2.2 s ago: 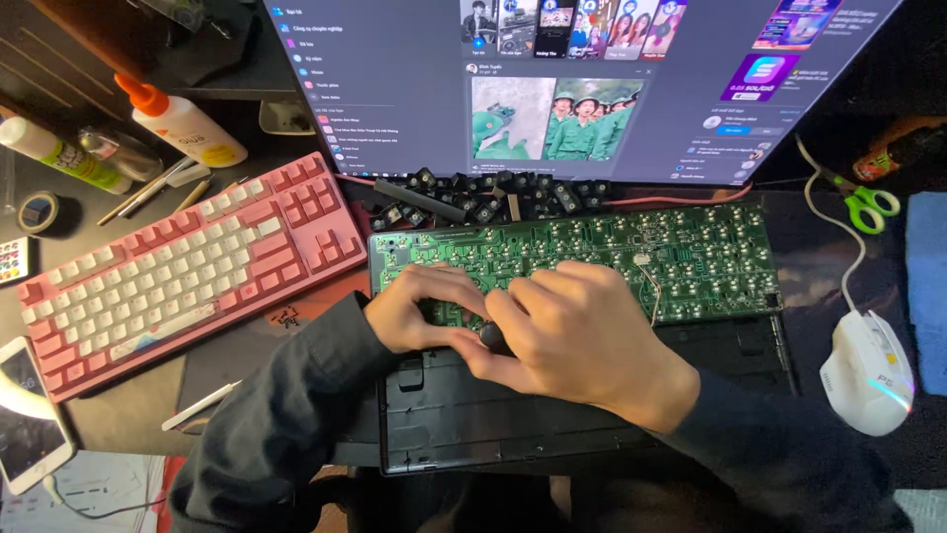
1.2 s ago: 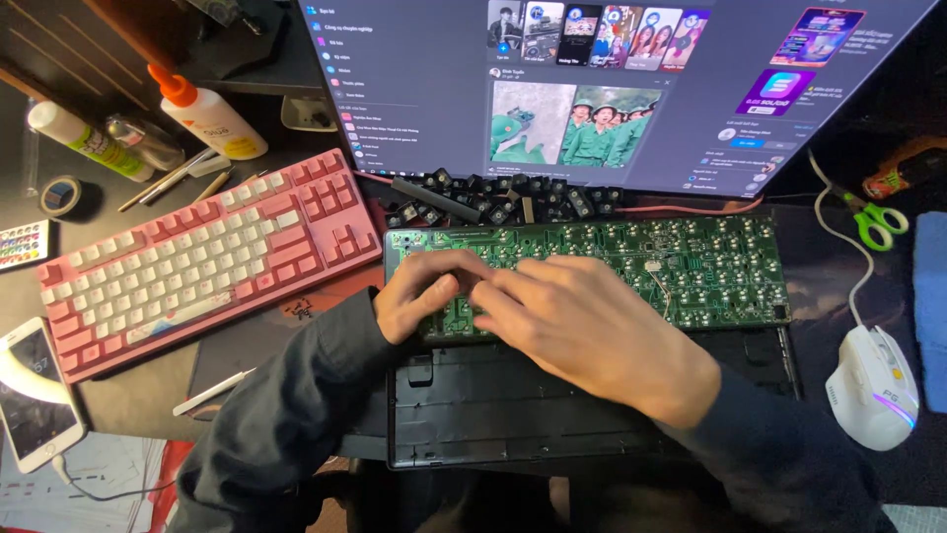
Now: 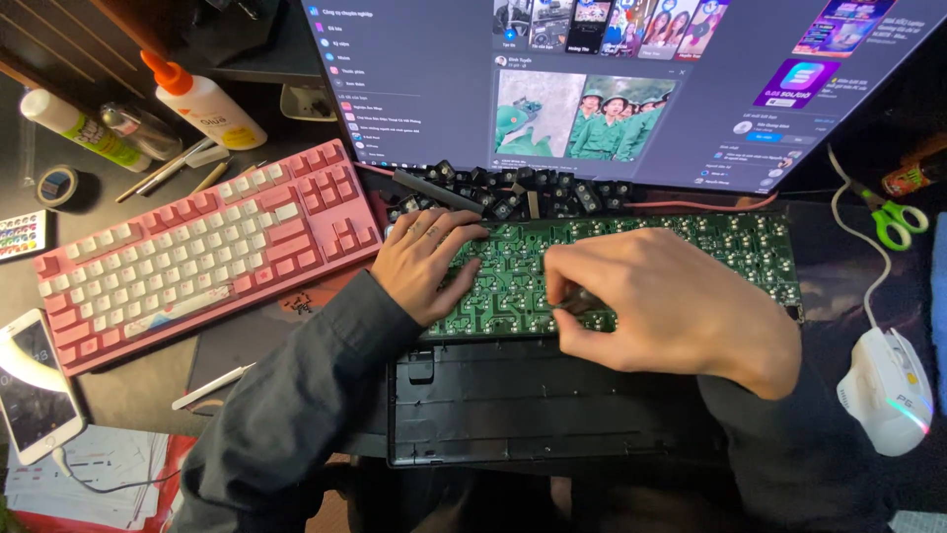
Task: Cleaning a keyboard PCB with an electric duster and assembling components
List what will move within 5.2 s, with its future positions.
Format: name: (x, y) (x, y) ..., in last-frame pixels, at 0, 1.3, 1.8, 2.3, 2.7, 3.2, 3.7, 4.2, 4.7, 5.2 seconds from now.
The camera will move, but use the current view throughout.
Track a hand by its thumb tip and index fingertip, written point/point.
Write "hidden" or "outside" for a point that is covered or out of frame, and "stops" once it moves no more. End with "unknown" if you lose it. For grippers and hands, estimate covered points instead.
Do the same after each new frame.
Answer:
right hand: (560, 320)/(572, 314) (532, 326)/(566, 297) (545, 315)/(558, 293) (556, 310)/(542, 273) (547, 314)/(547, 283) (549, 324)/(539, 296) (551, 328)/(538, 287) (535, 325)/(562, 299) (548, 312)/(558, 296) (557, 330)/(533, 285)

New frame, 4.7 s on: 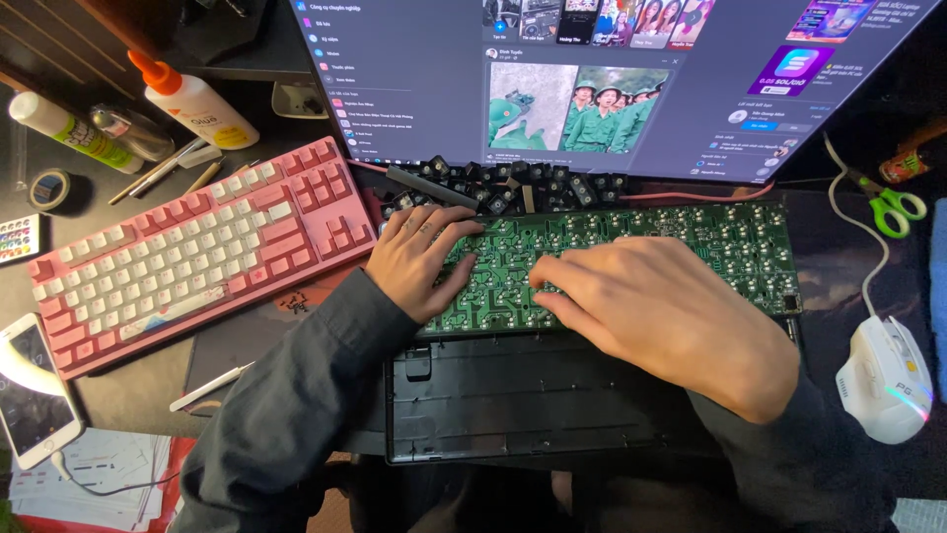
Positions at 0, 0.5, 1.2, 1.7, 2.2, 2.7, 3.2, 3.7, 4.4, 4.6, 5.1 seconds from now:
black-handled screwdriver: hidden hidden (586, 244) (577, 250) (572, 251) (563, 252) (555, 253) (555, 257) (560, 250) stops
right hand: (543, 306)/(553, 290) (552, 325)/(527, 279) (562, 251)/(580, 254) (551, 258)/(571, 258) (535, 268)/(571, 248) (542, 255)/(550, 231) (544, 267)/(539, 235) (540, 266)/(521, 213) (545, 259)/(536, 229) (533, 261)/(541, 196) (536, 247)/(560, 197)

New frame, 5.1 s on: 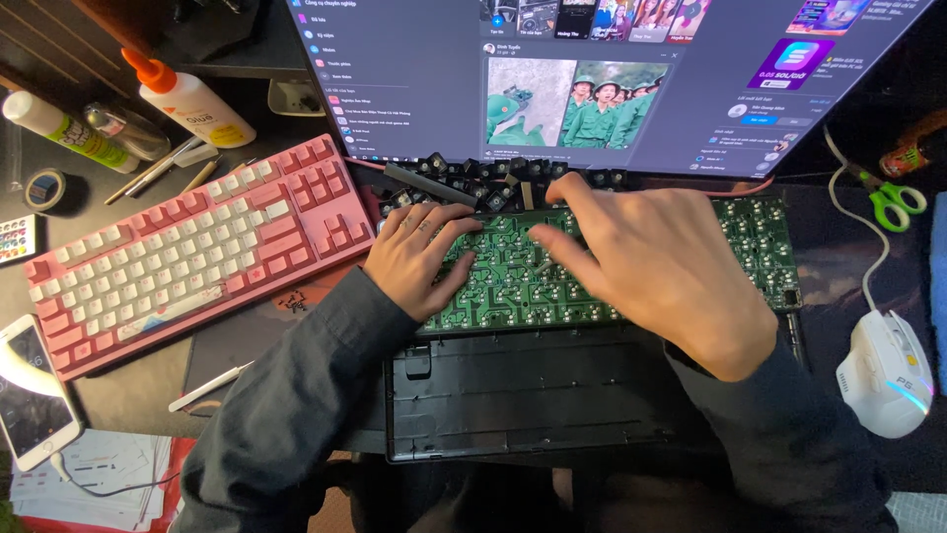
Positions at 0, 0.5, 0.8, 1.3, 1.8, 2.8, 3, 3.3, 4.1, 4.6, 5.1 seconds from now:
black-handled screwdriver: (565, 246) (567, 246) (566, 242) (573, 235) (578, 195) (652, 172) (653, 171) (650, 168) (650, 171) stops
right hand: (536, 244)/(560, 194) (542, 258)/(556, 230) (534, 261)/(566, 227) (551, 242)/(571, 228) (556, 197)/(571, 192) (633, 165)/(651, 165) (633, 164)/(650, 164) (630, 164)/(648, 163) (640, 168)/(641, 136) (624, 176)/(636, 142) (623, 168)/(643, 147)

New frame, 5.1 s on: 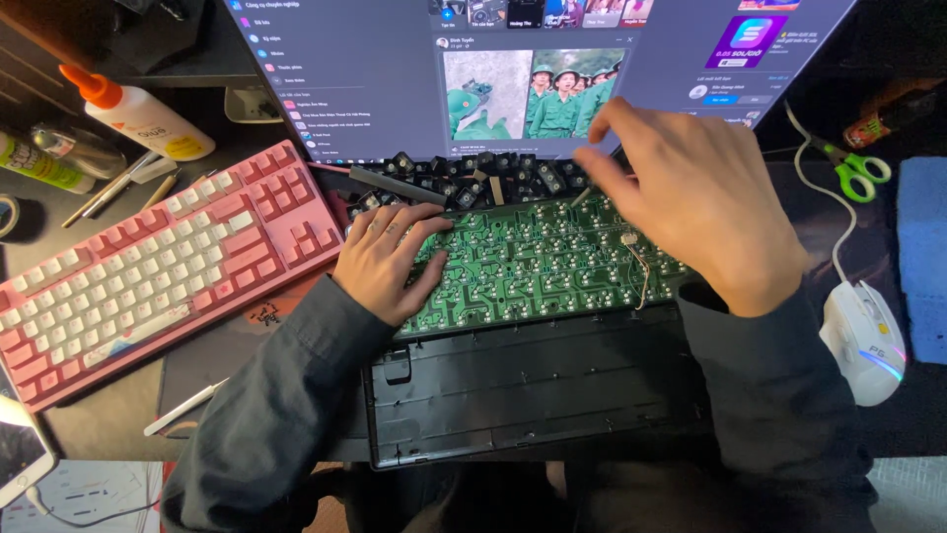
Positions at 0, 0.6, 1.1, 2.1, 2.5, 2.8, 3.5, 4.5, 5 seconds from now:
black-handled screwdriver: (613, 166) (607, 172) (616, 208) (582, 277) (578, 270) (574, 275) (577, 285) (576, 268) (625, 239)
right hand: (584, 157)/(604, 135) (592, 175)/(594, 133) (597, 221)/(607, 216) (568, 296)/(566, 274) (557, 285)/(571, 275) (554, 293)/(576, 273) (568, 307)/(552, 260) (543, 308)/(577, 259) (608, 259)/(610, 247)

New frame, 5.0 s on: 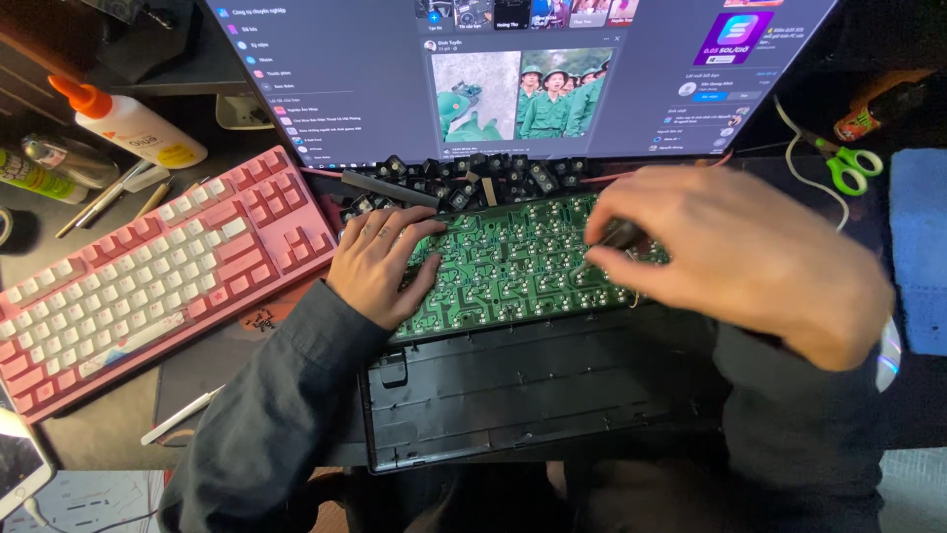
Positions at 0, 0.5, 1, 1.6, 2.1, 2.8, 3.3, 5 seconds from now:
black-handled screwdriver: (614, 238) (660, 214) (636, 201) (651, 207) (658, 225) (654, 240) (637, 253) (627, 285)
left hand: (437, 253)/(438, 227) (436, 253)/(438, 227) (437, 252)/(438, 227) (437, 254)/(439, 227) (437, 254)/(440, 227) (437, 253)/(439, 227) (437, 253)/(438, 227) (498, 397)/(503, 454)
right hand: (597, 259)/(600, 246) (639, 229)/(646, 231) (618, 212)/(623, 215) (630, 215)/(639, 228) (635, 229)/(651, 250) (633, 249)/(640, 253) (618, 259)/(629, 268) (606, 307)/(618, 266)

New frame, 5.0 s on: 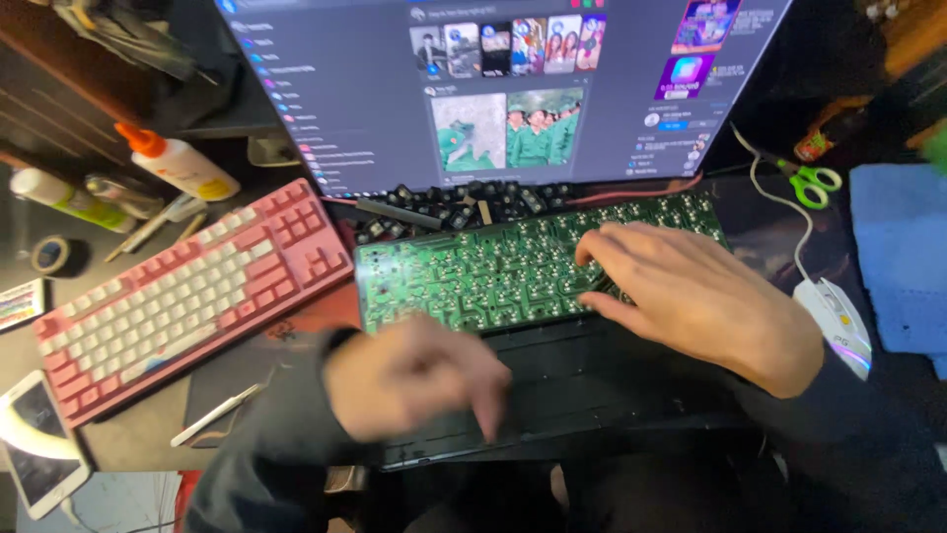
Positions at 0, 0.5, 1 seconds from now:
black-handled screwdriver: (602, 283) (628, 270) (633, 281)
right hand: (585, 302)/(594, 268) (609, 282)/(625, 265) (624, 303)/(621, 259)

